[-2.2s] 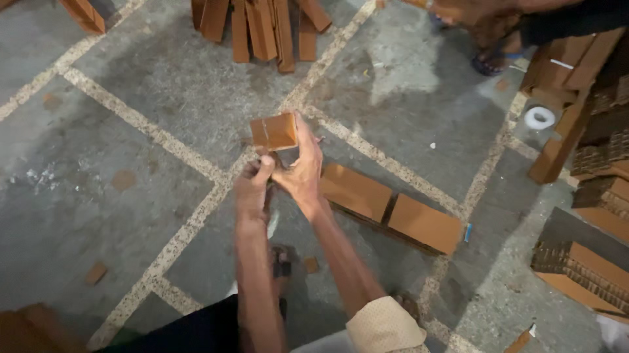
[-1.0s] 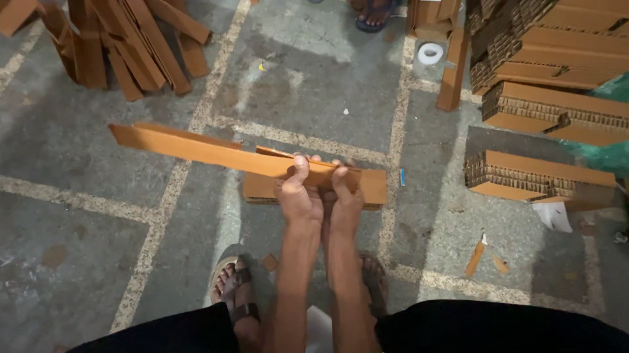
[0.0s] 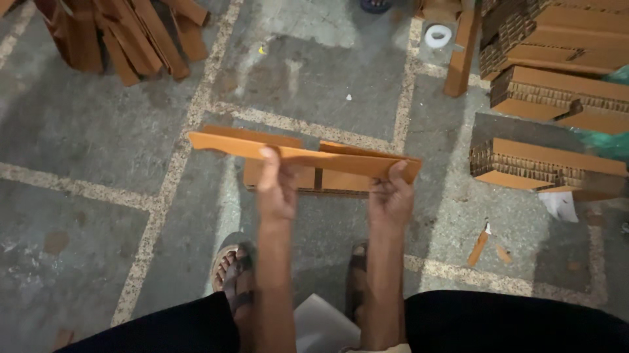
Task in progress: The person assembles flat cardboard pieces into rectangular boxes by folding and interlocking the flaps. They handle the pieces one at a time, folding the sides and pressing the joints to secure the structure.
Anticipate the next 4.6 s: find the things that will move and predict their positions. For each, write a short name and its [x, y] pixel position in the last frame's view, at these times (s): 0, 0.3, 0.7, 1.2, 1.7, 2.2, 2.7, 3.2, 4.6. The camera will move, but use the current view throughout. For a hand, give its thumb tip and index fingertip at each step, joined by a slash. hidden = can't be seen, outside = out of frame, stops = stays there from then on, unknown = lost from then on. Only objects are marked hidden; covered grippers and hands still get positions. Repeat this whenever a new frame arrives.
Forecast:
notched brown cardboard strip with folding flaps: [307, 156] [308, 159] [340, 163] [351, 168] [372, 162] [366, 161] [375, 158] [377, 163] [362, 170]
left hand: [265, 150]/[280, 155] [241, 157]/[249, 131] [285, 169]/[289, 138] [302, 159]/[304, 154] [294, 157]/[299, 147] [295, 143]/[297, 140] [283, 145]/[289, 140] [288, 147]/[289, 142] [255, 152]/[263, 156]
right hand: [402, 164]/[402, 160] [393, 175]/[399, 151] [323, 181]/[335, 144] [338, 165]/[340, 157] [359, 155]/[363, 151] [329, 152]/[325, 146] [338, 154]/[342, 148] [355, 156]/[350, 155] [377, 161]/[385, 152]

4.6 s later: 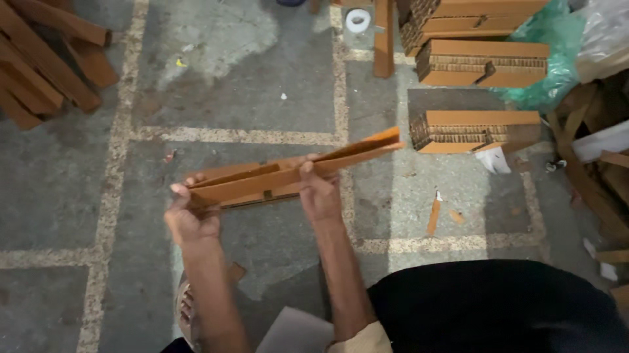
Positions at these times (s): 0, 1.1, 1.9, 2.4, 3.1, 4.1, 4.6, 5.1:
notched brown cardboard strip with folding flaps: [293, 176] [262, 190] [256, 191] [256, 194] [252, 188] [262, 189] stops
left hand: [174, 182]/[185, 184] [137, 197]/[149, 198] [139, 201]/[151, 201] [144, 202]/[156, 203] [130, 202]/[145, 192] [186, 210]/[193, 215] [201, 218]/[182, 208] [206, 219]/[190, 204]
right hand: [304, 166]/[310, 155] [353, 161]/[352, 154] [349, 169]/[351, 153] [346, 166]/[348, 155] [358, 156]/[353, 156] [338, 183]/[338, 187] [335, 186]/[333, 188] [327, 181]/[330, 174]

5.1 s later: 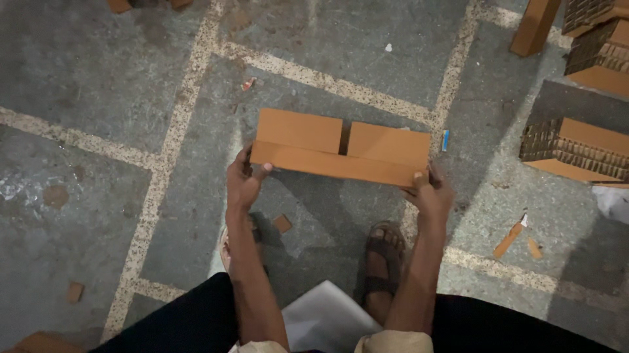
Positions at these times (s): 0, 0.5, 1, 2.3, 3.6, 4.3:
left hand: [271, 166]/[258, 142] [266, 160]/[254, 145] [275, 159]/[262, 145] [279, 157]/[251, 143] [329, 117]/[322, 117] [326, 115]/[320, 116]
right hand: [420, 171]/[423, 162] [406, 182]/[420, 153] [412, 174]/[423, 156] [410, 167]/[418, 165] [411, 168]/[417, 164] [352, 123]/[358, 120]

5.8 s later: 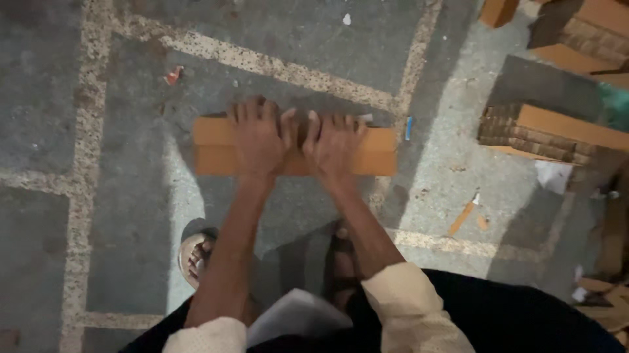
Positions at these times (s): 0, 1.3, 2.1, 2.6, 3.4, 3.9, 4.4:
notched brown cardboard strip with folding flaps: [295, 147] [300, 152] [305, 147] [306, 146] [314, 146] [306, 144] [303, 152]
left hand: [289, 112]/[275, 110] [193, 86]/[199, 109] [176, 75]/[192, 107] [168, 75]/[189, 102] [168, 79]/[208, 108] [171, 83]/[183, 89] [370, 134]/[353, 110]
right hand: [315, 116]/[320, 117] [399, 118]/[400, 113] [419, 110]/[392, 117] [401, 114]/[405, 104] [214, 105]/[231, 62] [271, 114]/[285, 76] [370, 127]/[394, 105]

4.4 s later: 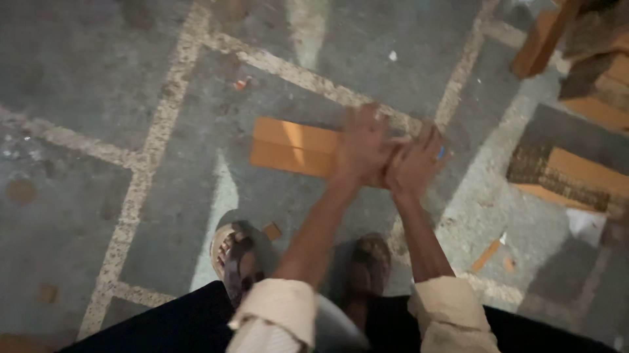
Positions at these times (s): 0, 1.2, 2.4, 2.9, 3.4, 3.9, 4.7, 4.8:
notched brown cardboard strip with folding flaps: [339, 155] hidden [337, 182] [341, 169] [332, 163] stops
notched brown cardboard strip with glossy inside: hidden [121, 99] [121, 99] [121, 99] [83, 78] [85, 81] [173, 205] [180, 247]
left hand: [403, 141]/[388, 120] [229, 81]/[236, 79] [320, 134]/[308, 116] [242, 112]/[231, 107] [269, 104]/[268, 106] [266, 106]/[267, 110] [260, 195]/[314, 161] [299, 227]/[341, 190]
right hand: [403, 137]/[426, 119] [266, 98]/[283, 69] [380, 153]/[400, 131] [451, 142]/[475, 140] [182, 117]/[174, 45] [185, 115]/[192, 52] [329, 204]/[347, 157] [345, 247]/[358, 184]

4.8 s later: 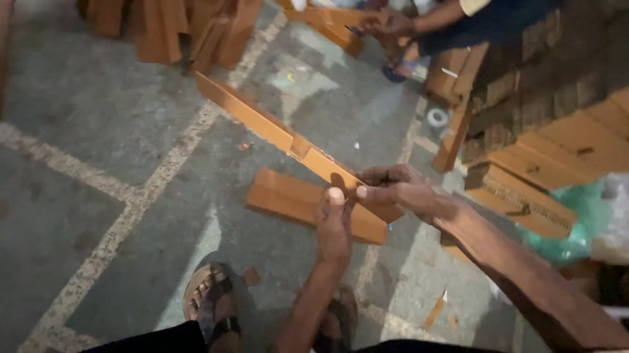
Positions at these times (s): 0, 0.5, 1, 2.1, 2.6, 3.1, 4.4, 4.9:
notched brown cardboard strip with glossy inside: [300, 149] [327, 173] [311, 186] [379, 170] [387, 153] [378, 152] [405, 171] [399, 166]
left hand: [327, 195]/[348, 181] [361, 207]/[358, 189] [353, 202]/[353, 197] [406, 235]/[403, 214] [366, 152]/[364, 124] [362, 133]/[361, 136] [393, 108]/[388, 114] [391, 98]/[389, 104]
right hand: [360, 194]/[358, 179] [375, 227]/[376, 199] [364, 223]/[367, 214] [371, 222]/[379, 170] [356, 178]/[363, 153] [355, 172]/[357, 160] [374, 149]/[382, 145] [358, 168]/[363, 152]

